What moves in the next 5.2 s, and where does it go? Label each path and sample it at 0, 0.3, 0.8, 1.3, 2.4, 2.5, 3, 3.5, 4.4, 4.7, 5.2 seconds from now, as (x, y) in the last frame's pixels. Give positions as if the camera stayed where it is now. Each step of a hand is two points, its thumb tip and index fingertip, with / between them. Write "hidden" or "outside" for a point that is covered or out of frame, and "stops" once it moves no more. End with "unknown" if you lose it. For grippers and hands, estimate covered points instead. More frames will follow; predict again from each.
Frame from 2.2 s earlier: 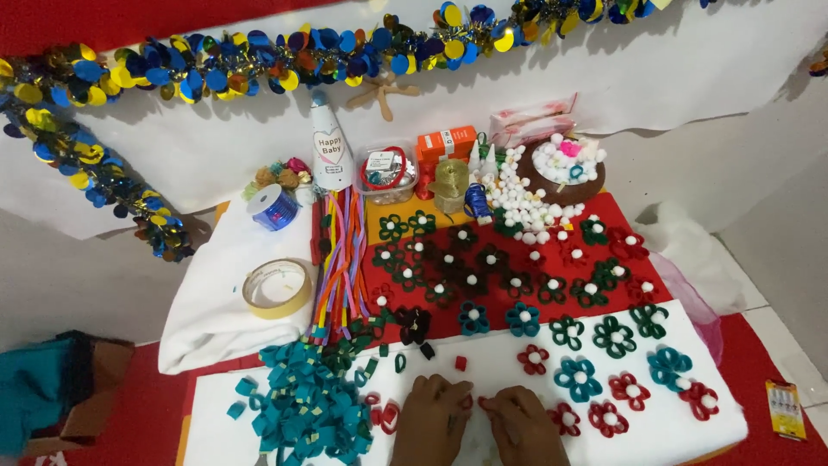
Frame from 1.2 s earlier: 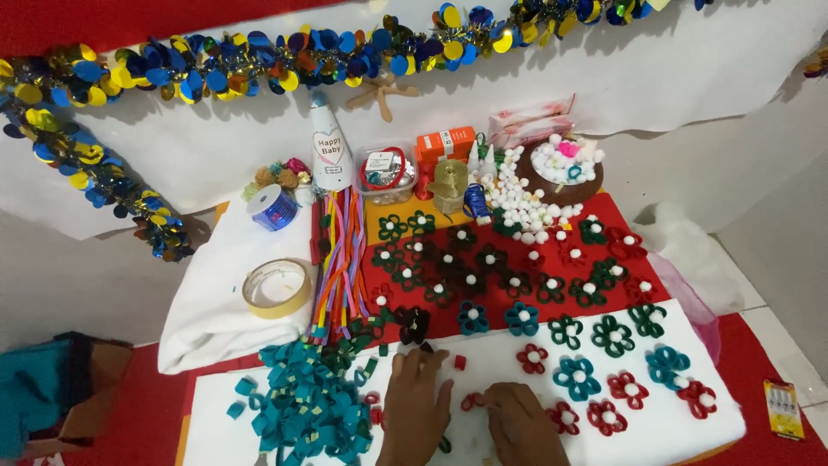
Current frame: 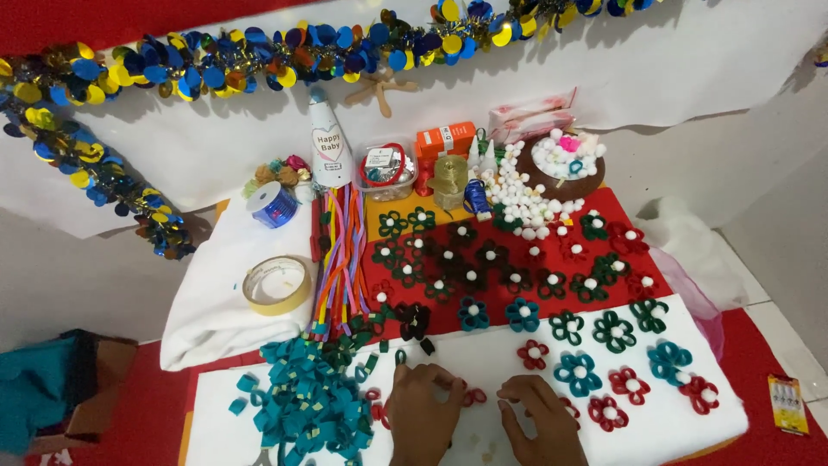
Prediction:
red felt loop: (376, 412) (376, 412) (376, 412) (376, 412) (376, 412) (376, 412) (376, 412) (376, 412) (386, 396) (406, 391) (457, 389)
left hand: (461, 378)/(454, 381) (462, 382)/(453, 387) (376, 404)/(366, 393) (426, 409)/(428, 397) (454, 410)/(457, 377) (454, 411)/(458, 377) (456, 408)/(463, 377) (449, 408)/(461, 378) (376, 402)/(370, 398) (400, 397)/(396, 397) (459, 396)/(455, 392)
right hand: (504, 404)/(498, 396) (503, 404)/(497, 396) (504, 407)/(499, 398) (496, 407)/(489, 398) (483, 374)/(478, 374) (484, 374)/(473, 375) (479, 377)/(463, 372) (475, 381)/(455, 352) (499, 382)/(490, 368) (473, 397)/(462, 386) (476, 403)/(464, 393)

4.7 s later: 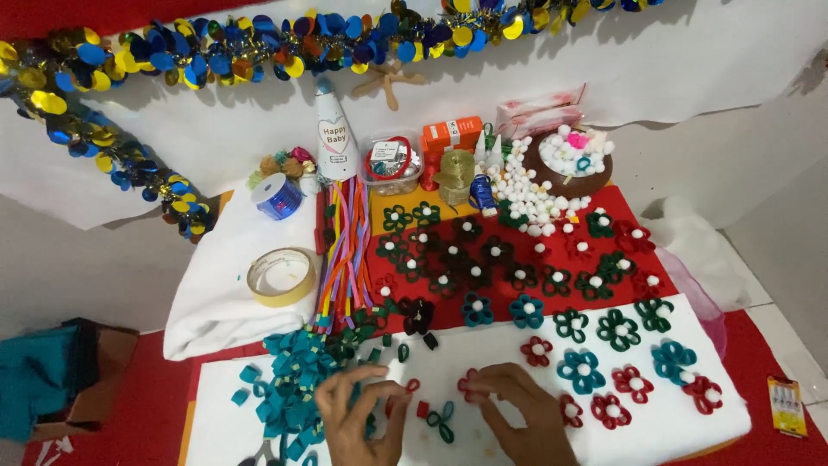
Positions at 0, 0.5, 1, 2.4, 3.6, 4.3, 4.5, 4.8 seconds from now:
red felt loop: (411, 386) (463, 385) hidden hidden hidden hidden hidden hidden
white pom-pom: hidden hidden hidden hidden hidden (537, 194) (504, 331) (490, 382)
left hand: (406, 392)/(402, 392) (465, 392)/(461, 388) (464, 411)/(466, 366) (447, 407)/(438, 382) (428, 421)/(411, 420) (433, 416)/(426, 407) (434, 416)/(427, 408) (435, 421)/(433, 409)
right hand: (479, 393)/(468, 382) (482, 399)/(471, 389) (498, 384)/(491, 374) (581, 353)/(557, 333) (563, 153)/(561, 152) (550, 200)/(537, 196) (514, 343)/(506, 322) (495, 389)/(483, 374)

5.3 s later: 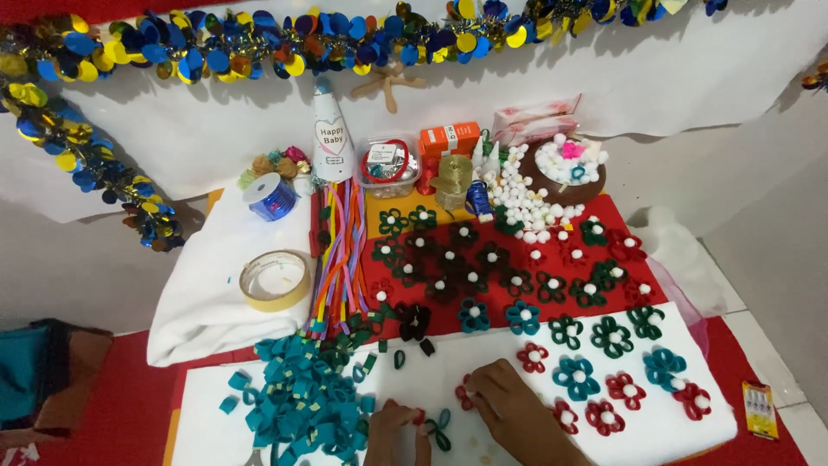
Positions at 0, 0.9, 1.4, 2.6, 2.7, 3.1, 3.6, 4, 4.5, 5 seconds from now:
red felt loop flower: (466, 393) (471, 390) (470, 387) (489, 351) (489, 353) (497, 349) stops
white pom-pom: (480, 389) (472, 389) hidden hidden hidden (498, 348) stops
teal felt loop: (444, 417) (444, 417) (444, 417) (444, 417) (444, 417) (444, 417) (448, 421) (458, 417) (466, 414) (483, 407)
dark green felt loop: (442, 441) (442, 441) (442, 441) (442, 441) (442, 441) (442, 441) (442, 438) (443, 403) (452, 403) (460, 392)
dark green felt loop: (431, 426) (431, 426) (431, 426) (431, 426) (431, 426) (431, 426) (433, 423) (437, 423) (443, 418) (453, 411)
left hand: (428, 421)/(418, 411) (428, 425)/(419, 410) (430, 421)/(418, 410) (429, 424)/(417, 408) (426, 428)/(413, 412) (418, 426)/(420, 412) (427, 439)/(429, 426) (458, 438)/(436, 410) (450, 415)/(442, 408) (463, 409)/(454, 401)
right hand: (472, 396)/(465, 384) (461, 410)/(467, 369) (463, 402)/(457, 382) (484, 357)/(483, 337) (482, 361)/(483, 334) (482, 401)/(475, 380) (461, 427)/(454, 415) (467, 419)/(462, 414) (474, 417)/(472, 417) (473, 408)/(470, 400)

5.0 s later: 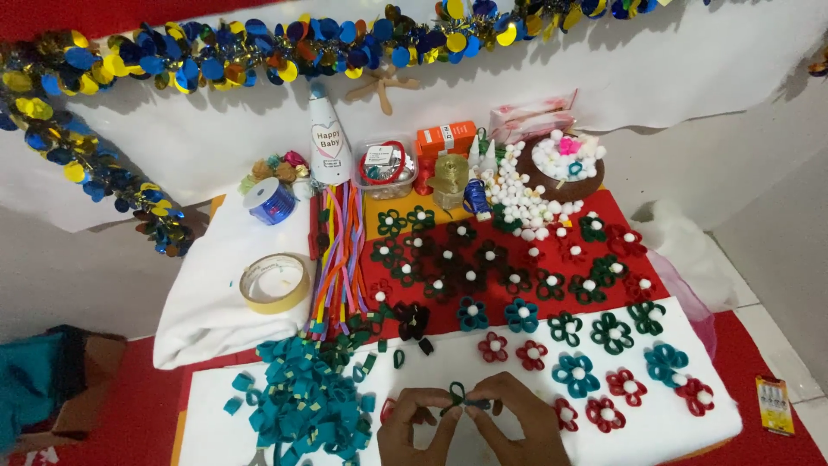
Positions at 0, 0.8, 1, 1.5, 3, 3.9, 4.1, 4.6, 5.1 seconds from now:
teal felt loop: (477, 404) (464, 420) (437, 407) hidden hidden hidden hidden (430, 400) (430, 400)
dark green felt loop: (457, 390) (496, 413) (506, 401) (494, 402) (478, 409) stops
dark green felt loop: (448, 409) (437, 411) (411, 398) hidden hidden hidden hidden (411, 390) (411, 390)
dark green felt loop: (369, 361) (369, 361) (369, 361) (369, 361) (369, 361) (369, 361) (369, 361) (368, 361) (400, 374)
left hand: (459, 407)/(450, 399) (447, 405)/(445, 396) (421, 398)/(420, 387) (468, 420)/(451, 395) (478, 413)/(479, 396) (468, 406)/(471, 387) (464, 401)/(467, 383) (386, 376)/(366, 354) (392, 379)/(404, 359)
right hand: (468, 406)/(464, 397) (486, 416)/(484, 404) (497, 406)/(497, 391) (486, 406)/(489, 395) (486, 410)/(480, 405) (486, 414)/(482, 400) (483, 414)/(478, 407) (474, 421)/(474, 407) (480, 415)/(477, 399)

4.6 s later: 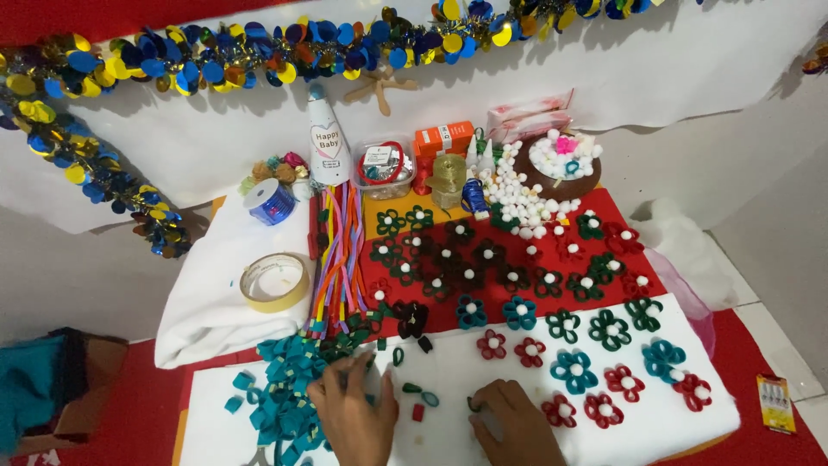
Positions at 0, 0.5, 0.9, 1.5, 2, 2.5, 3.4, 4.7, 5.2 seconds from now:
dark green felt loop: (369, 360) (399, 373) (457, 410) (463, 401) (462, 409) stops
dark green felt loop: (397, 356) (397, 356) (397, 356) (397, 356) (397, 356) (397, 356) (397, 356) (461, 392) (454, 393)
left hand: (387, 375)/(367, 353) (392, 378)/(405, 358) (454, 402)/(449, 385) (453, 399)/(455, 395) (448, 396)/(461, 394) (466, 419)/(460, 389) (401, 375)/(385, 359) (467, 409)/(453, 381) (451, 398)/(455, 388)
right hand: (474, 419)/(475, 405) (480, 413)/(477, 397) (465, 412)/(453, 399) (476, 405)/(469, 395) (489, 414)/(480, 404) (487, 413)/(482, 402) (489, 403)/(488, 372) (470, 398)/(467, 396) (490, 390)/(485, 388)

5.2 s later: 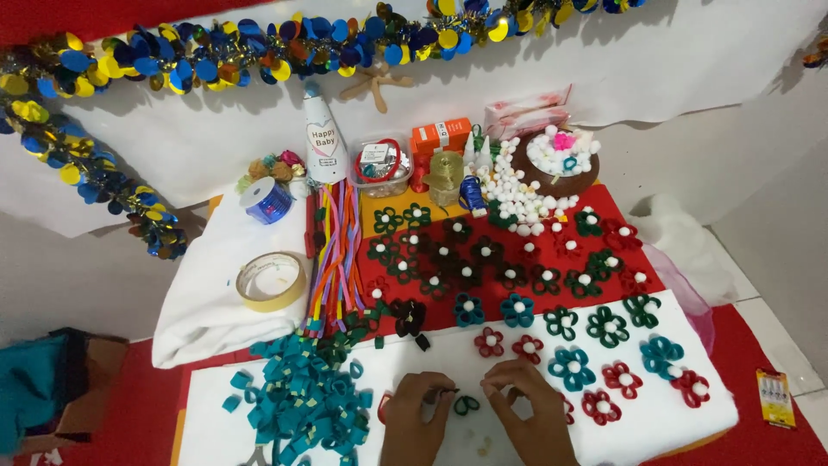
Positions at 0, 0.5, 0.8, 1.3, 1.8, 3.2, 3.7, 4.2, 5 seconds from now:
dark green felt loop cluster: hidden hidden hidden hidden (360, 327) (361, 326) (396, 332) (446, 383) (409, 390)
left hand: (448, 394)/(452, 384) (433, 402)/(445, 386) (440, 401)/(445, 396) (442, 404)/(447, 394) (364, 353)/(356, 329) (369, 344)/(360, 327) (397, 358)/(402, 343) (431, 400)/(443, 398) (386, 407)/(398, 401)
right hand: (486, 387)/(482, 385) (479, 401)/(468, 392) (480, 402)/(470, 393) (477, 403)/(468, 391) (487, 395)/(478, 380) (482, 404)/(472, 379) (481, 401)/(471, 383) (466, 390)/(446, 370) (433, 346)/(427, 344)

